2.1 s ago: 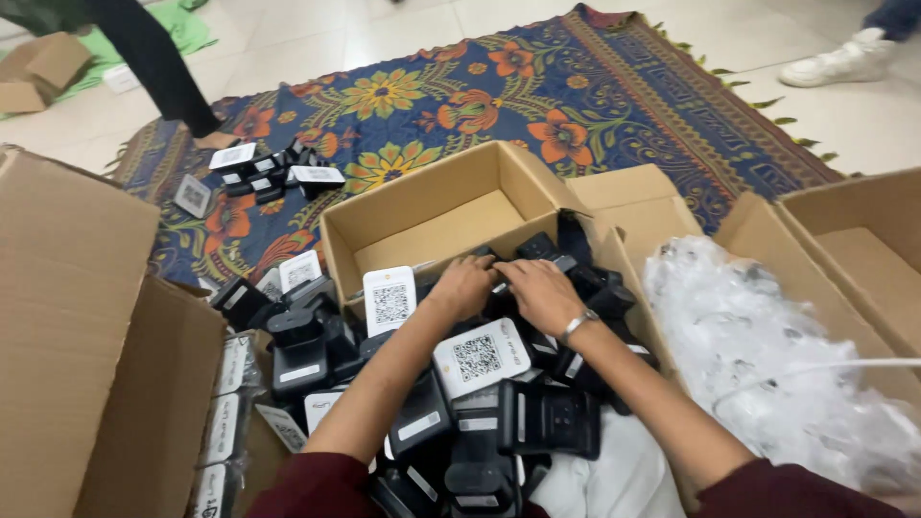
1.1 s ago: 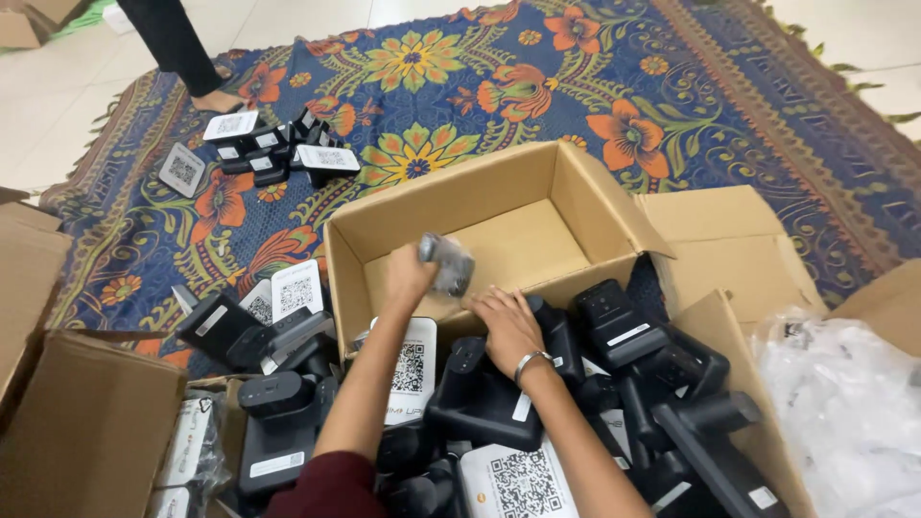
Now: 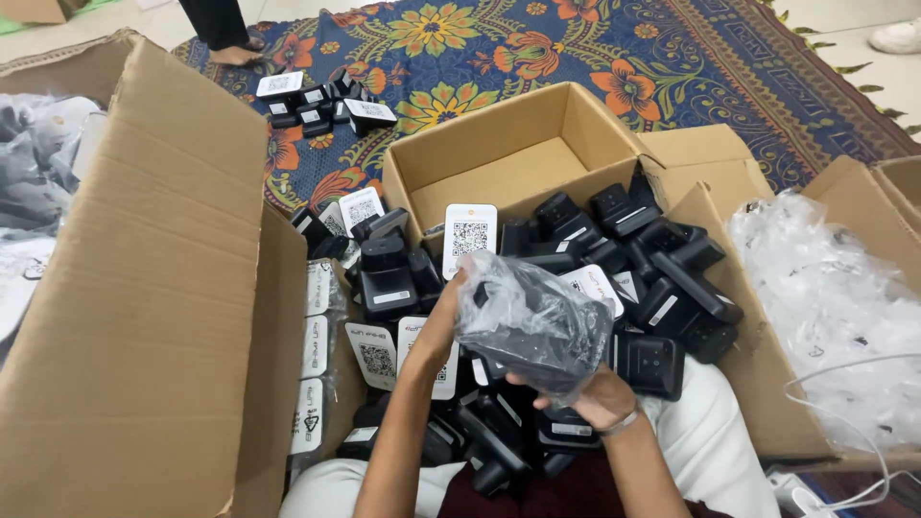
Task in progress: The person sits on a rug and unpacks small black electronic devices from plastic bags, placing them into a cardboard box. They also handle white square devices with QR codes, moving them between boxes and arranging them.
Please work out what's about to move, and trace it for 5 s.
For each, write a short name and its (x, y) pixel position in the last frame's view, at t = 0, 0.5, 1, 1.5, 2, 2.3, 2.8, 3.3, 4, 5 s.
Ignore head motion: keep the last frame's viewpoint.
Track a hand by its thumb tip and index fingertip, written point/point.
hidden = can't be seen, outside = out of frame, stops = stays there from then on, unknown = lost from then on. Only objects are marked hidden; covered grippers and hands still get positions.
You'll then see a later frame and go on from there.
black QR code device: (532, 328) (570, 292) (641, 316) (598, 313) (573, 330) (544, 328) (513, 329) (493, 303) (457, 245) (427, 256)
clear plastic bag: (530, 322) (571, 282) (638, 312) (626, 321) (620, 333) (597, 335) (597, 350) (563, 370) (534, 370) (707, 316)
left hand: (462, 274)/(488, 271) (529, 293)/(542, 279) (592, 329)/(612, 323) (443, 244)/(490, 257) (535, 286)/(525, 305) (514, 283)/(499, 305) (479, 284)/(495, 282) (467, 269)/(462, 281) (442, 271)/(440, 266) (663, 325)/(684, 303)
right hand: (578, 380)/(531, 343) (553, 390)/(531, 338) (645, 340)/(642, 299) (661, 327)/(644, 300) (659, 323)/(644, 312) (618, 316)/(612, 333) (608, 333)/(610, 307) (574, 376)/(567, 367) (539, 381)/(527, 356) (693, 336)/(698, 306)

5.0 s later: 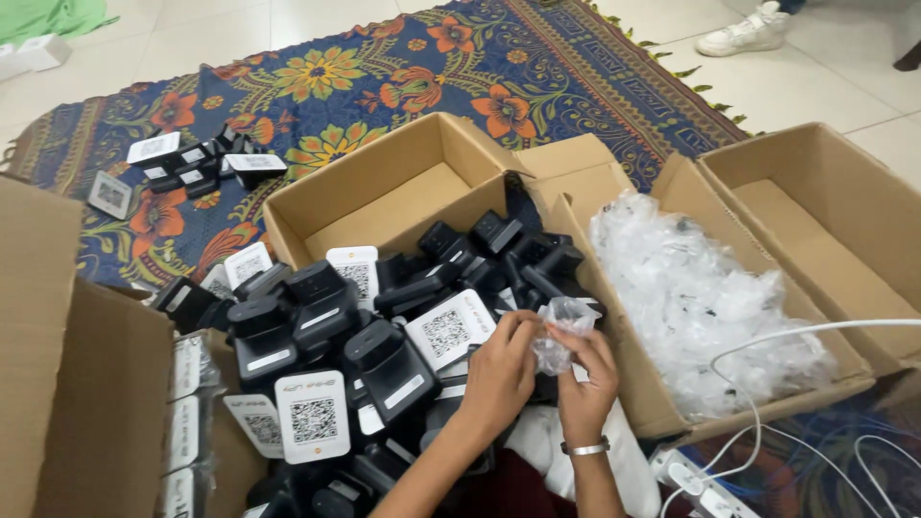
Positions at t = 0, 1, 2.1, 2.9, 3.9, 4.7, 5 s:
open cardboard box with flaps: (386, 199) (386, 199) (386, 199) (393, 192) (407, 162) (410, 157) (411, 150)
left hand: (525, 350)/(539, 325) (620, 299)/(616, 295) (550, 261)/(553, 236) (401, 245)/(403, 246) (406, 228)/(405, 229) (404, 240)/(395, 228) (426, 233)/(396, 238)
right hand: (558, 353)/(553, 326) (612, 307)/(612, 301) (605, 266)/(603, 255) (452, 201)/(448, 201) (468, 204)/(461, 203) (453, 230)/(442, 211) (454, 228)/(444, 214)

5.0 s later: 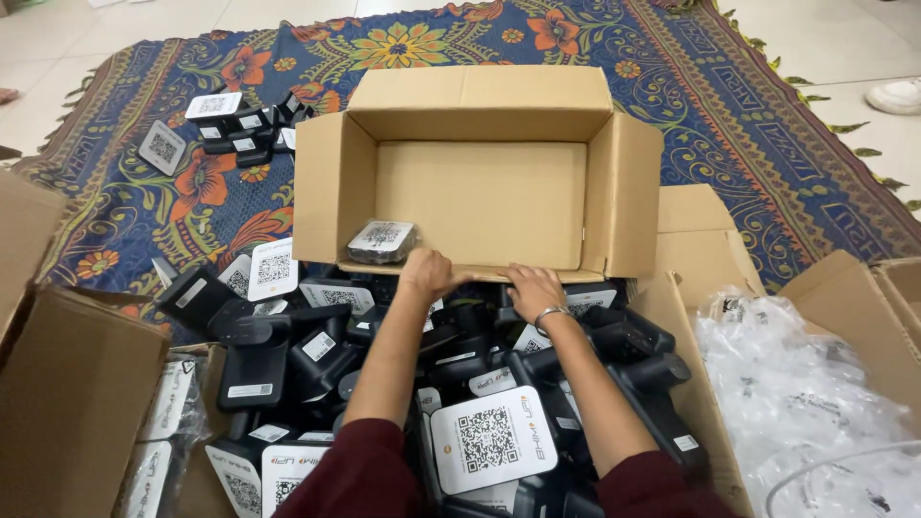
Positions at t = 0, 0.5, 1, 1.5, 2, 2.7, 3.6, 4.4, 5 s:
open cardboard box with flaps: (479, 187) (472, 189) (473, 194) (499, 206) (737, 173) (759, 227) stops
black QR code device: (381, 240) (382, 242) (452, 203) (580, 269) (587, 300) (525, 399) outside outside outside
clear plastic bag: (384, 240) (385, 241) (453, 200) (583, 273) (586, 311) (525, 405) outside outside outside
left hand: (473, 287)/(436, 280) (391, 250)/(375, 243) (439, 238)/(421, 210) (540, 306)/(535, 254) (551, 330)/(543, 287) (479, 389)/(484, 373) outside/(345, 505) outside outside
right hand: (509, 291)/(501, 270) (508, 294)/(499, 272) (529, 283)/(504, 267) (580, 247)/(585, 251) (699, 232)/(709, 223) (590, 350)/(571, 320) outside outside outside

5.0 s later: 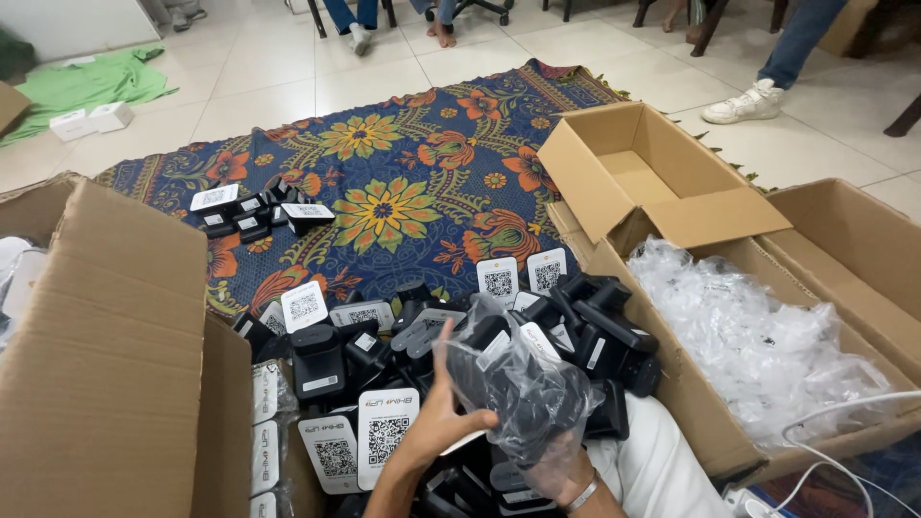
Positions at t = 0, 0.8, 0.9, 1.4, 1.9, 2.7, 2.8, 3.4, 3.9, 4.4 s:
black QR code device: (521, 391) (515, 417) (515, 410) (522, 394) (524, 382) (498, 397) (498, 393) (500, 394) (496, 386) (492, 383)
clear plastic bag: (518, 386) (517, 420) (519, 414) (544, 408) (547, 401) (523, 404) (523, 401) (515, 399) (519, 392) (524, 390)
left hand: (501, 422)/(474, 338) (455, 392)/(467, 318) (456, 388)/(464, 318) (527, 422)/(499, 342) (484, 394)/(448, 321) (481, 384)/(463, 355) (481, 383)/(462, 356) (473, 375)/(461, 355) (465, 372)/(456, 355) (452, 373)/(458, 355)
right hand: (553, 406)/(518, 384) (518, 408)/(490, 379) (534, 410)/(505, 390) (557, 409)/(534, 399) (571, 432)/(543, 402) (547, 428)/(518, 400) (547, 421)/(522, 399) (544, 414)/(505, 411) (546, 403)/(513, 419) (550, 394)/(520, 405)

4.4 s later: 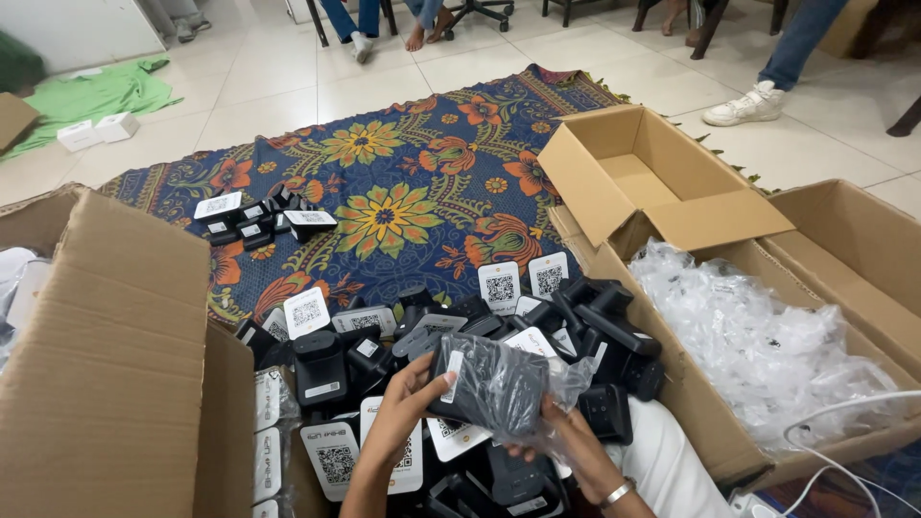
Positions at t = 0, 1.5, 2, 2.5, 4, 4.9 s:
black QR code device: (489, 384) (456, 370) (462, 365) (467, 369) (447, 302) (449, 300)
clear plastic bag: (521, 391) (533, 470) (554, 464) (554, 464) hidden (456, 380)
left hand: (449, 375)/(455, 357) (416, 365)/(423, 353) (422, 357)/(423, 343) (436, 356)/(431, 349) (437, 357)/(436, 346) (440, 386)/(434, 344)
right hand: (547, 395)/(518, 407) (522, 387)/(507, 362) (527, 342)/(492, 333) (519, 354)/(487, 343) (450, 304)/(455, 271) (451, 380)/(424, 339)

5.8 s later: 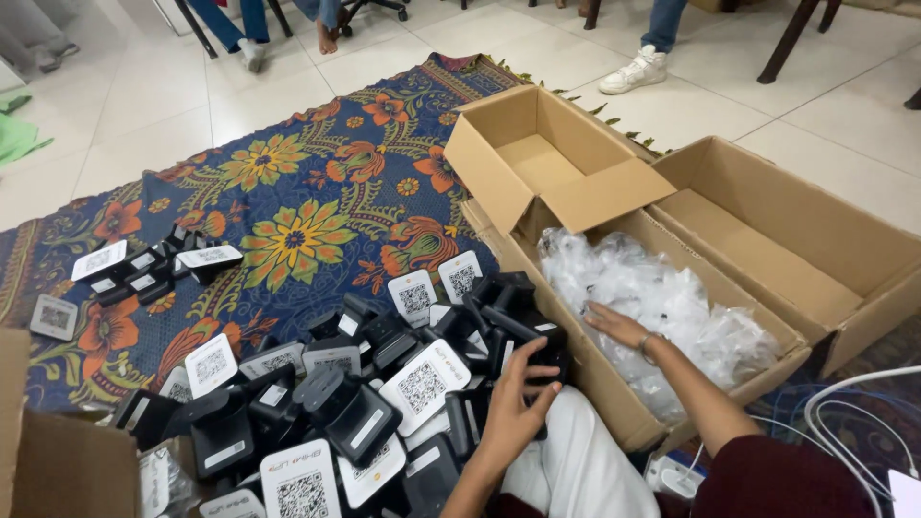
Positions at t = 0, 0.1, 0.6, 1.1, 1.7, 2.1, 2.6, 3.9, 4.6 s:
QR code device in plastic wrap: hidden hidden hidden hidden hidden hidden hidden outside (345, 415)
left hand: (558, 389)/(544, 341) (577, 384)/(566, 338) (599, 334)/(595, 306) (590, 299)/(580, 305) (603, 320)/(600, 296) (603, 354)/(593, 321) (488, 403)/(489, 374) outside (350, 452)/(323, 423)
right hand: (585, 320)/(586, 302) (582, 335)/(581, 316) (569, 368)/(565, 343) (602, 324)/(602, 317) (598, 344)/(610, 316) (602, 335)/(637, 299) (434, 388)/(438, 340) outside (374, 453)/(372, 402)

